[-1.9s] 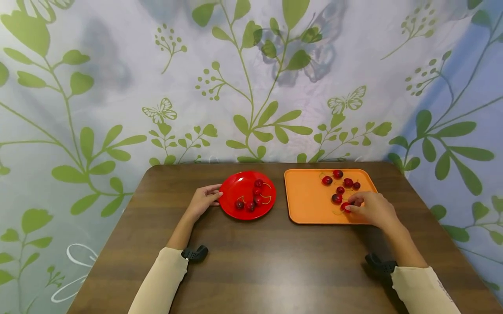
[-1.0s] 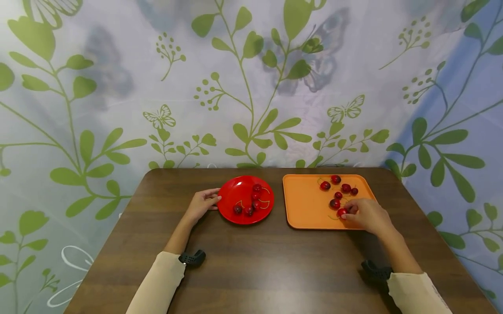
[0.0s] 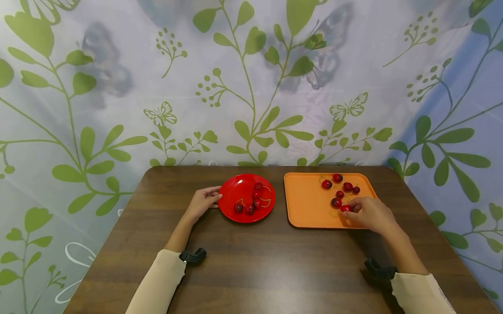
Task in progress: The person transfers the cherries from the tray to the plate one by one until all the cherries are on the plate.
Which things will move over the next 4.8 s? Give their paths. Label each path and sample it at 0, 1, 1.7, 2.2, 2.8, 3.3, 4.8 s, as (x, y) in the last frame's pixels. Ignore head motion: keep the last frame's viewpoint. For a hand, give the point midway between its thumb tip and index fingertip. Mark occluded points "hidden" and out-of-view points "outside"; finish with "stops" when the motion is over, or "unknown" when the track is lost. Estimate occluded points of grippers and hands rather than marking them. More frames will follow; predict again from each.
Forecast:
bright red cherry: (345, 208) (335, 205) (315, 203) (293, 194) (271, 184) (259, 179) (254, 180)
right hand: (350, 213) (339, 209) (319, 207) (297, 199) (273, 187) (260, 182) (255, 182)

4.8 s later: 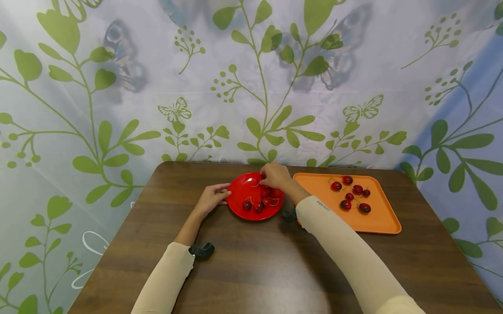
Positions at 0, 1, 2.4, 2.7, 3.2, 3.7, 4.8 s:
right hand: (264, 180) (266, 179) (310, 197) (323, 198) (340, 198) (349, 197) (348, 206)

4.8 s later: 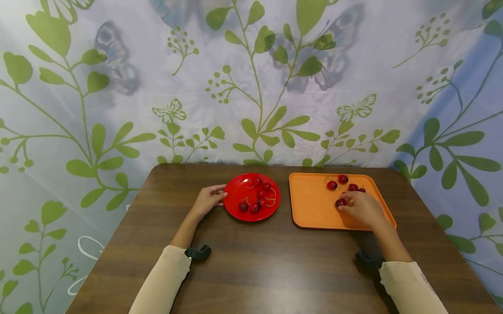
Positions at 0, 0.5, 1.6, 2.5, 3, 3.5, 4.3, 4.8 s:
dark red cherry: (340, 203) (341, 203) (336, 196) (318, 201) (309, 205) (303, 208) (292, 201) (278, 194)
right hand: (343, 205) (343, 205) (339, 199) (322, 203) (312, 208) (306, 210) (295, 204) (281, 197)

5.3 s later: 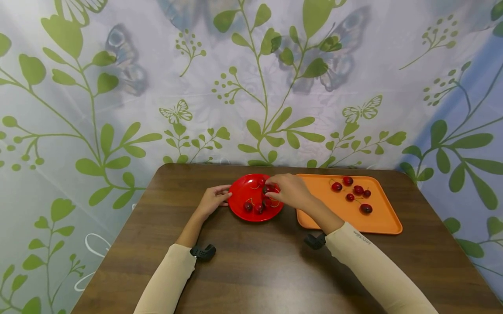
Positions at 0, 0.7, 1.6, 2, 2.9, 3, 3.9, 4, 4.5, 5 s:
dark red cherry: (268, 189) (254, 188) (248, 189) (246, 190) stops
right hand: (269, 191) (255, 191) (249, 191) (247, 192) (246, 189) (245, 188) (266, 191) (270, 191) (295, 191) (322, 193)

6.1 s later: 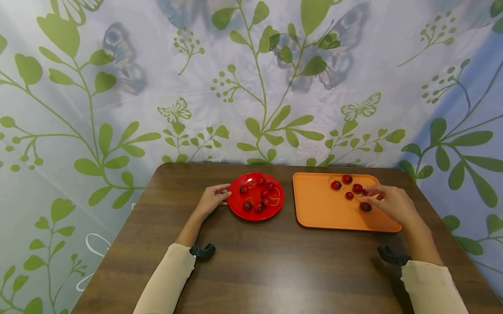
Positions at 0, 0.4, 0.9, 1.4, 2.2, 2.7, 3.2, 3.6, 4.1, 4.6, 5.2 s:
dark red cherry: (365, 207) (365, 207) (365, 205) (365, 205) (365, 200) (364, 194) (366, 191) (361, 189) (345, 190) (327, 196) (313, 203)
right hand: (369, 197) (372, 203) (372, 207) (370, 208) (369, 204) (368, 197) (368, 194) (364, 192) (349, 193) (331, 200) (317, 207)

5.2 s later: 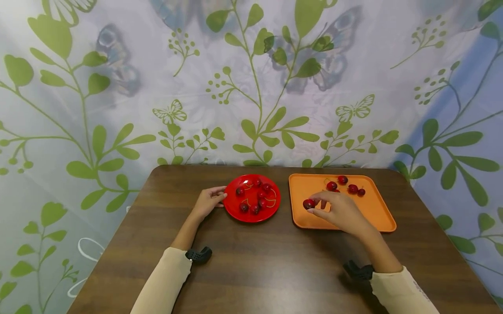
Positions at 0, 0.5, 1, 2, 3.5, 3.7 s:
dark red cherry: (309, 204) (291, 204) (272, 193) (256, 186) (251, 188) (252, 188)
right hand: (313, 207) (294, 207) (275, 196) (257, 189) (256, 193) (256, 194)

